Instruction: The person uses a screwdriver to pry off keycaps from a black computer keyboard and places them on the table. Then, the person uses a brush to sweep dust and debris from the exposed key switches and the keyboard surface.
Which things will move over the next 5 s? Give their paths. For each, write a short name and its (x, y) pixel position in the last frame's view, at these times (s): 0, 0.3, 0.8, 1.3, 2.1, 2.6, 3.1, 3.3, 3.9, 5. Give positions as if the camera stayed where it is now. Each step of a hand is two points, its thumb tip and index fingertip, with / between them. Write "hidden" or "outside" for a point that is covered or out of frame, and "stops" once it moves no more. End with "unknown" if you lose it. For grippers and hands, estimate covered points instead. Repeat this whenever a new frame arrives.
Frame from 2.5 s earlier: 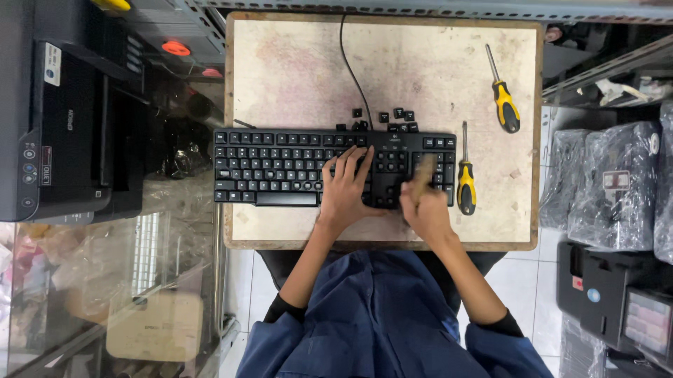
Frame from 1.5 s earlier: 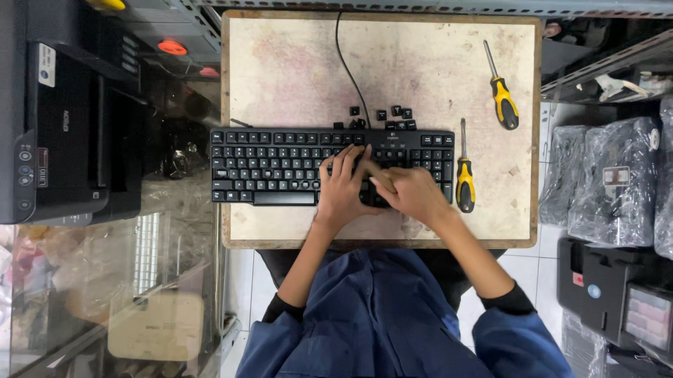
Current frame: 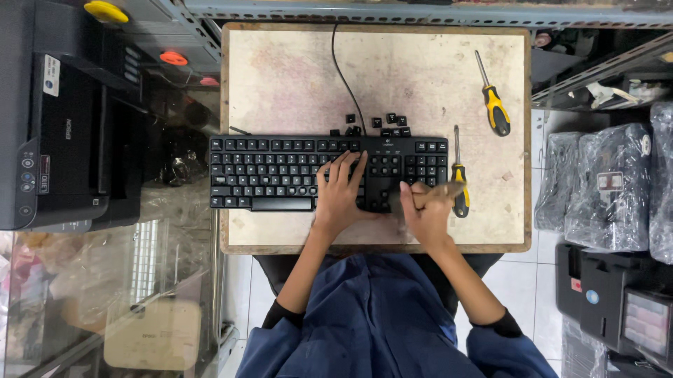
wooden-handled brush: (429, 195) (413, 195) (400, 182) (413, 150) (421, 162) (477, 141) (482, 147) (482, 146) (477, 145) (436, 179)
black keycap: (376, 122) (376, 122) (376, 122) (376, 122) (376, 122) (376, 122) (376, 122) (376, 122) (380, 113) (375, 154)
left hand: (383, 209)/(367, 154) (383, 208)/(368, 155) (377, 197)/(368, 153) (383, 213)/(367, 156) (384, 214)/(367, 157) (383, 217)/(369, 157) (374, 165)/(362, 144) (371, 128)/(376, 113) (381, 121)/(386, 100) (376, 159)/(378, 149)
right hand: (401, 187)/(410, 215) (386, 188)/(398, 210) (358, 192)/(373, 208) (384, 150)/(396, 162) (374, 154)/(387, 164) (465, 121)/(453, 115) (473, 128)/(466, 124) (470, 128)/(461, 126) (462, 125)/(462, 125) (406, 166)/(403, 159)

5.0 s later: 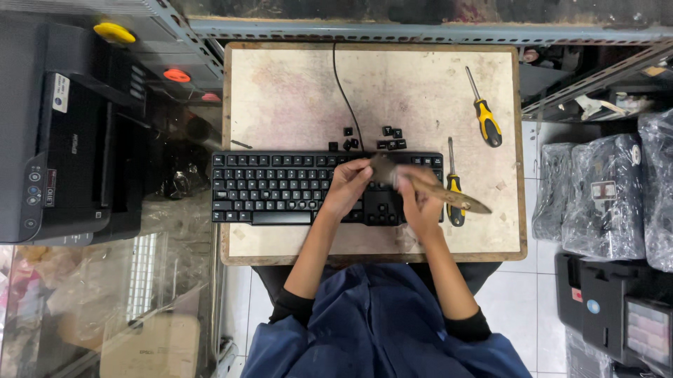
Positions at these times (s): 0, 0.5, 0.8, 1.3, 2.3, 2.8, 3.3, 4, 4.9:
wooden-handled brush: (431, 188) (438, 177) (435, 182) (440, 184) (445, 172) (388, 167) (375, 169) (373, 170) (372, 148)
left hand: (372, 170)/(375, 160) (381, 174)/(384, 168) (378, 172)/(381, 166) (378, 175)/(382, 169) (383, 175)/(385, 163) (373, 177)/(372, 161) (371, 177)/(374, 165) (368, 179)/(368, 167) (369, 173)/(365, 172)
right hand: (402, 176)/(398, 169) (415, 165)/(410, 158) (410, 170)/(404, 162) (414, 172)/(407, 164) (427, 161)/(417, 155) (388, 171)/(388, 166) (376, 174)/(376, 169) stops

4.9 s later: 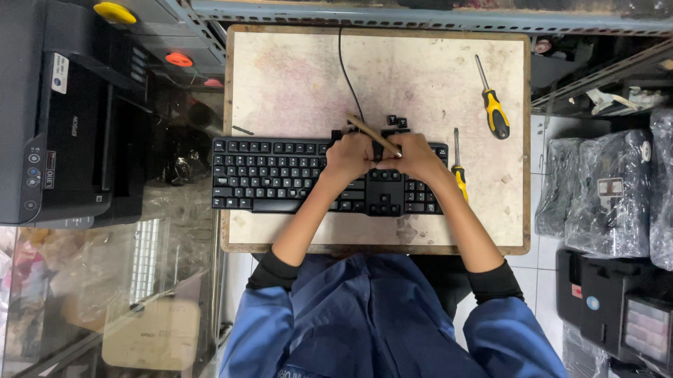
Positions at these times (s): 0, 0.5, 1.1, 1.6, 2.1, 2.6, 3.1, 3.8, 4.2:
wooden-handled brush: (376, 138) (377, 132) (379, 132) (453, 158) (470, 151) (473, 150) (471, 161) (421, 200) (424, 200)
black keycap: (392, 120) (392, 120) (392, 120) (392, 120) (393, 117) (392, 109) (374, 143) (378, 157) (377, 158)
left hand: (373, 164)/(369, 162) (369, 164)/(360, 152) (369, 168)/(360, 153) (368, 142)/(368, 139) (395, 123)/(392, 118) (396, 113)/(395, 111) (368, 147)/(372, 131) (373, 160)/(375, 149) (375, 163)/(376, 152)
right hand: (378, 164)/(384, 158) (375, 166)/(392, 155) (381, 168)/(396, 160) (434, 142)/(424, 173) (448, 138)/(436, 159) (448, 138)/(437, 161) (471, 149)/(433, 150) (385, 177)/(380, 180) (392, 176)/(388, 176)

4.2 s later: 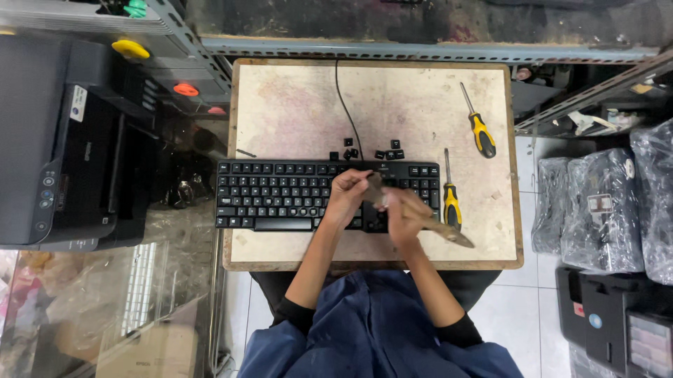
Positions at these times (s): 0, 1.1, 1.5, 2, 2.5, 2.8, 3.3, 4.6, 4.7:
wooden-handled brush: (417, 215) (419, 211) (418, 219) (427, 165) (393, 179) (387, 176) (382, 178) (387, 151) (393, 151)
black keycap: (372, 177) (375, 178) (375, 180) (386, 183) (384, 185) hidden hidden hidden hidden
left hand: (371, 182)/(371, 172) (373, 183)/(373, 173) (374, 185)/(373, 175) (390, 189)/(388, 171) (384, 187)/(386, 168) (379, 182)/(380, 162) (360, 175)/(364, 172) (379, 186)/(368, 174) (378, 186)/(367, 176)
right hand: (387, 193)/(383, 193) (395, 185)/(388, 185) (394, 191)/(383, 193) (406, 168)/(409, 172) (390, 184)/(389, 177) (388, 185)/(389, 175) (384, 186)/(385, 177) (386, 186)/(400, 178) (384, 184)/(401, 178)

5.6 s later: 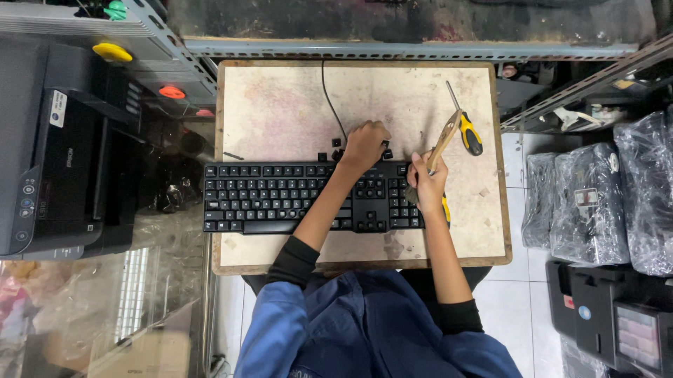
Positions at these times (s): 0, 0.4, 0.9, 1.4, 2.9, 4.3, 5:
wooden-handled brush: (435, 154) (436, 156) (437, 162) (423, 199) (409, 210) (422, 212) (412, 207)
black keycap: (385, 143) (384, 133) (351, 174) (369, 173) (364, 183) (366, 184) (368, 188)
left hand: (385, 145)/(385, 140) (387, 139)/(390, 133) (356, 178)/(353, 168) (364, 184)/(366, 172) (362, 189)/(364, 179) (363, 189)/(364, 182) (368, 194)/(365, 185)
right hand: (416, 153)/(421, 165) (422, 151)/(419, 167) (427, 156)/(419, 168) (403, 184)/(405, 191) (389, 193)/(378, 201) (412, 197)/(396, 198) (390, 190)/(385, 196)

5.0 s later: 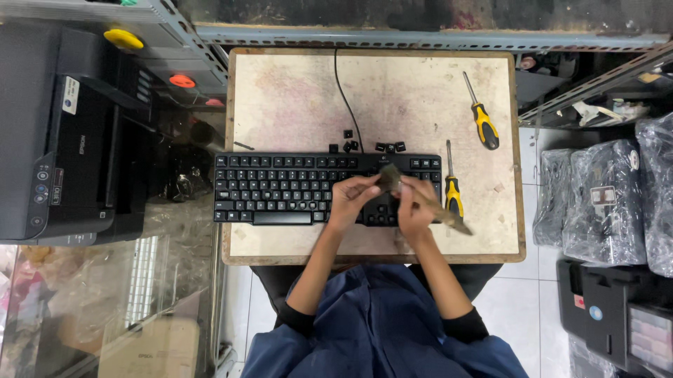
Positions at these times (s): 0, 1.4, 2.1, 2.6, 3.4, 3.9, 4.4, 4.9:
wooden-handled brush: (425, 202) (393, 170) (389, 155) (391, 146) (428, 153) (438, 151) (453, 174) (465, 206)
black keycap: (381, 147) (381, 147) hidden hidden (378, 147) (370, 158) (365, 169) (377, 178)
left hand: (379, 187)/(376, 178) (360, 181)/(361, 170) (390, 174)/(377, 158) (388, 176)/(371, 154) (380, 147)/(378, 142) (364, 158)/(370, 149) (368, 175)/(364, 159) (373, 182)/(380, 170)
right hand: (403, 184)/(397, 190) (394, 182)/(399, 175) (390, 184)/(396, 173) (390, 184)/(403, 170) (418, 162)/(424, 174) (423, 161)/(424, 174) (438, 161)/(438, 180) (471, 198)/(426, 180)

